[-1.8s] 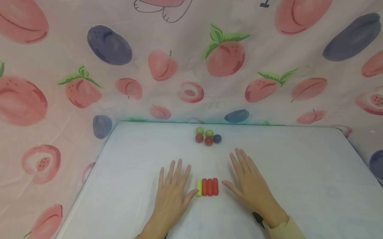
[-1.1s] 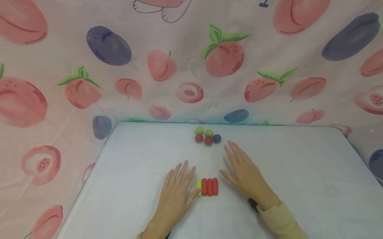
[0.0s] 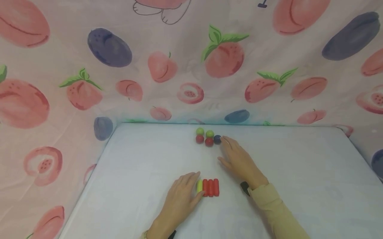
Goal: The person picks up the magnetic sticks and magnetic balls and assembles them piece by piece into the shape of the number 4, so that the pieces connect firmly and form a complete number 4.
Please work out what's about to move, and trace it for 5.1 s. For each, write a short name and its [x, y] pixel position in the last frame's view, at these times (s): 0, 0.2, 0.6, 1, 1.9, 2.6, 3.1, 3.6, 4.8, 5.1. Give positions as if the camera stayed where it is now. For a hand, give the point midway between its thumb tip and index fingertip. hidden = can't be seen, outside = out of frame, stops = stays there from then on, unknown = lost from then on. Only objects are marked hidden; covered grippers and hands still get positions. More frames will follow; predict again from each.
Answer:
yellow magnetic stick: [200, 187] [200, 187] [200, 187] [200, 187] [199, 187] [198, 187] [197, 183] [198, 178] [200, 168] [200, 166]
blue magnetic ball: [218, 139] [218, 139] [218, 139] [217, 140] [218, 141] [219, 140] [221, 143] [223, 147] [223, 154] [222, 156]
left hand: [203, 183] [203, 183] [204, 184] [203, 186] [202, 187] [198, 187] [198, 183] [199, 177] [200, 169] [201, 166]
right hand: [220, 148] [220, 147] [219, 144] [218, 142] [217, 142] [218, 141] [221, 143] [222, 148] [223, 156] [222, 158]

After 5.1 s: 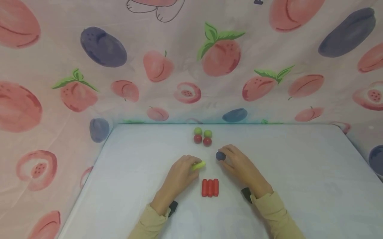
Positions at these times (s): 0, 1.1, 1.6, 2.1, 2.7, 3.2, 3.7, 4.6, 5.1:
yellow magnetic stick: [199, 166] [204, 161] [204, 162] [206, 162] [206, 162] [209, 162] stops
left hand: [200, 166] [204, 162] [205, 163] [205, 163] [203, 162] [203, 160] [205, 155] [205, 144] [209, 140]

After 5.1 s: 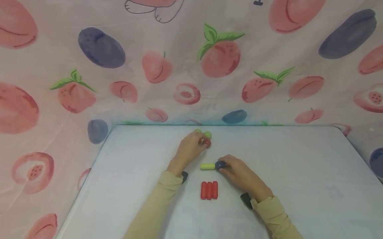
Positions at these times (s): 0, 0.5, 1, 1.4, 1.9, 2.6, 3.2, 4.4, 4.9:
red magnetic ball: [207, 143] [207, 143] [207, 142] [207, 143] [207, 144] [206, 147] [200, 149] [192, 158] [192, 163]
left hand: [208, 142] [209, 142] [209, 144] [210, 144] [210, 144] [209, 148] [202, 149] [195, 158] [195, 163]

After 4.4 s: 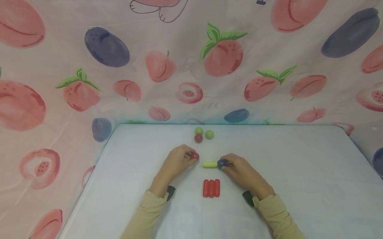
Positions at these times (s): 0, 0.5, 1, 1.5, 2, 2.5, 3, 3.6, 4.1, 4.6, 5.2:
red magnetic ball: [194, 156] [195, 161] [195, 162] stops
right hand: [222, 165] [222, 165] [221, 164] [220, 164] [219, 165] [220, 165] [220, 170] [219, 178] [219, 183] [217, 187] [216, 188]

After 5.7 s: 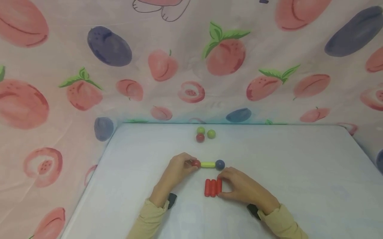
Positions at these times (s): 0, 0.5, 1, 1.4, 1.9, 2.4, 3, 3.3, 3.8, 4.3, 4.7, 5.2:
red magnetic stick: [219, 187] [219, 184] [218, 177] [215, 173] [212, 167] [209, 161] [206, 157] [204, 155] [202, 154] [200, 154] stops
right hand: [219, 187] [219, 185] [217, 180] [214, 175] [211, 169] [209, 163] [206, 160] [204, 158] [202, 156] stops

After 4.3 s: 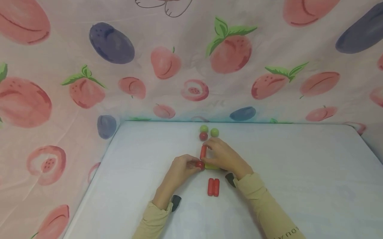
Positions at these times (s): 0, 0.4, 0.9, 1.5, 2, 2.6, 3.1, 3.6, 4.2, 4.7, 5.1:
right hand: [204, 153] [203, 154] [203, 155] [202, 154] [202, 153] [202, 153] [205, 153] [208, 154] [214, 159] [218, 166] [220, 172]

